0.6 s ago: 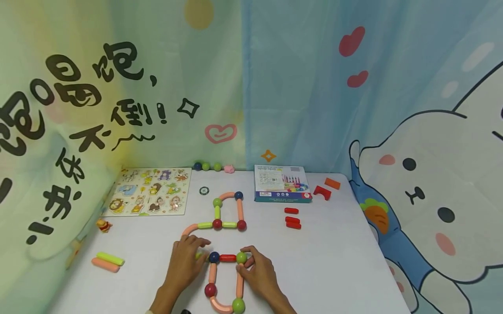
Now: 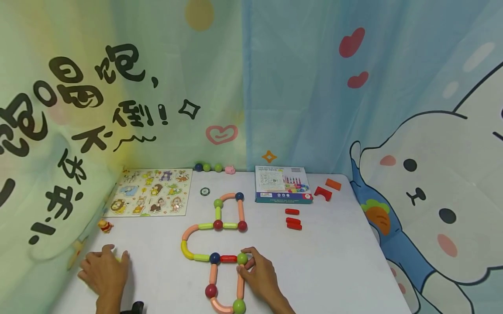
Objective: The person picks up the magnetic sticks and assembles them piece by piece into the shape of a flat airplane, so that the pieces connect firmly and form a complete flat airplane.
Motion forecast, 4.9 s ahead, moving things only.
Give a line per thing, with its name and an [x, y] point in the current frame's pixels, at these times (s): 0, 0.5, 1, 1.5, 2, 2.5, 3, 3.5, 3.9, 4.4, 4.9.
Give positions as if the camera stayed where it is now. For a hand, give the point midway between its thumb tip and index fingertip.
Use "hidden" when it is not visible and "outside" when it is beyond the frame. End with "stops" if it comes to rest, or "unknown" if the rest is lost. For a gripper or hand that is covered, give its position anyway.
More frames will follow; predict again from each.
magnetic stick airplane assembly: [218, 247] [218, 247] [218, 247] [218, 247] [218, 247] [216, 235] [215, 234] [212, 236] [213, 245] stops
long lime green magnetic stick: [117, 257] [120, 252] [122, 247] [218, 229] [248, 239] [247, 237] [254, 232] [248, 229] [248, 229] [248, 227] [249, 225]
long pink magnetic stick: [107, 264] [107, 264] [107, 264] [107, 264] [107, 264] [107, 264] [107, 264] [107, 264] [107, 264] [109, 256] [219, 233]
left hand: [127, 248] [126, 247] [130, 247] [222, 230] [251, 234] [251, 223] [247, 222] [235, 218] [152, 227] [120, 252] [226, 231]
right hand: [246, 257] [246, 257] [246, 257] [246, 257] [250, 252] [256, 235] [264, 234] [258, 229] [259, 228] [260, 225] [261, 223]

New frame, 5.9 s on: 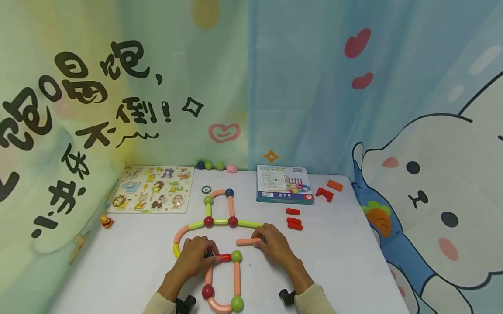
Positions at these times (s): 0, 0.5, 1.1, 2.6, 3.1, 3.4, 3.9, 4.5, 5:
long pink magnetic stick: [248, 242] [250, 249] [245, 254] [250, 258] stops
green magnetic ball: [220, 166] [220, 166] [220, 166] hidden hidden hidden [228, 177] [266, 217] [262, 231]
left hand: [226, 255] [234, 256] [230, 258] [233, 264] [233, 264] [233, 263] [235, 257] [246, 224] [242, 225]
right hand: [259, 239] [260, 243] [250, 243] [221, 173] [221, 170] unknown

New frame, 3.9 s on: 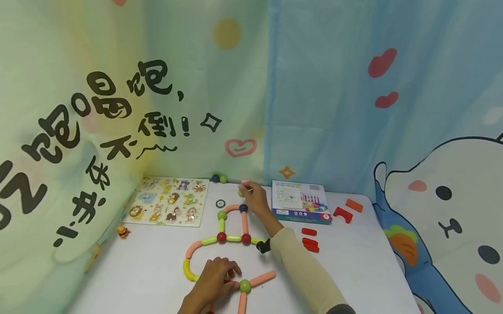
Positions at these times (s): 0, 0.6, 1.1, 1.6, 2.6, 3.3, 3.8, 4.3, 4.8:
short red magnetic stick: [234, 284] [234, 284] [234, 284] [234, 284] [223, 283] stops
long pink magnetic stick: [263, 278] [263, 278] [263, 278] [263, 278] [265, 275] [262, 268] [267, 266] hidden hidden
green magnetic ball: [242, 191] [281, 235] [276, 250] [274, 252] [271, 258] stops
short red magnetic stick: [309, 231] [309, 231] [309, 231] [309, 231] [309, 231] [309, 231] [306, 229] [287, 245] [283, 254]
left hand: [247, 275] [259, 240] [255, 242] [253, 239] [270, 273] [269, 262] [279, 257] stops
right hand: [246, 186] [282, 230] [278, 246] [265, 226] [274, 251] [285, 242] [308, 228] [290, 246] [291, 242]

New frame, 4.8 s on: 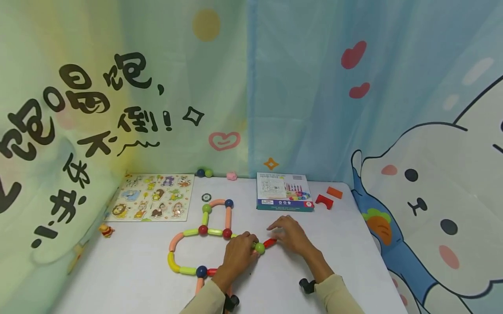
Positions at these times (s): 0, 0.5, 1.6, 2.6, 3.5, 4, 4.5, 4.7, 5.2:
short red magnetic stick: [289, 226] [287, 225] [268, 257] stops
green magnetic ball: [208, 173] [208, 173] [208, 173] [208, 173] [212, 177] [229, 185] [275, 223] [277, 233] [275, 236]
right hand: [276, 231] [290, 224] [271, 238] [222, 183] [218, 177] [233, 184] [276, 220] [280, 231] [278, 233]

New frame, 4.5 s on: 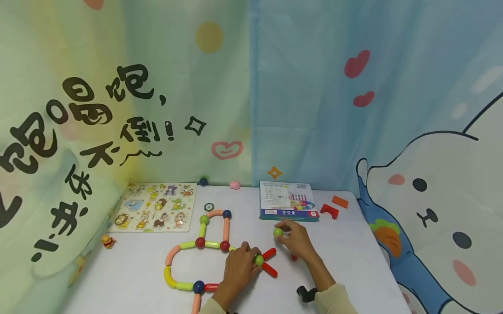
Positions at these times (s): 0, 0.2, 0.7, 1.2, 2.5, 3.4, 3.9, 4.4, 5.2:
green magnetic ball: [278, 233] [280, 244] [279, 246] [280, 247] hidden [280, 248] stops
dark blue magnetic ball: [203, 181] [203, 181] [203, 181] [203, 181] [203, 181] [201, 182] [208, 186] [216, 190] [284, 265]
right hand: [280, 230] [284, 241] [282, 244] [284, 244] [218, 197] [209, 185] [211, 185] [219, 192] [285, 259]

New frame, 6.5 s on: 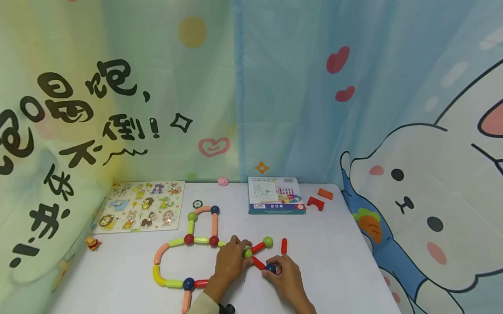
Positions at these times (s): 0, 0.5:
left hand: [259, 250] [265, 259]

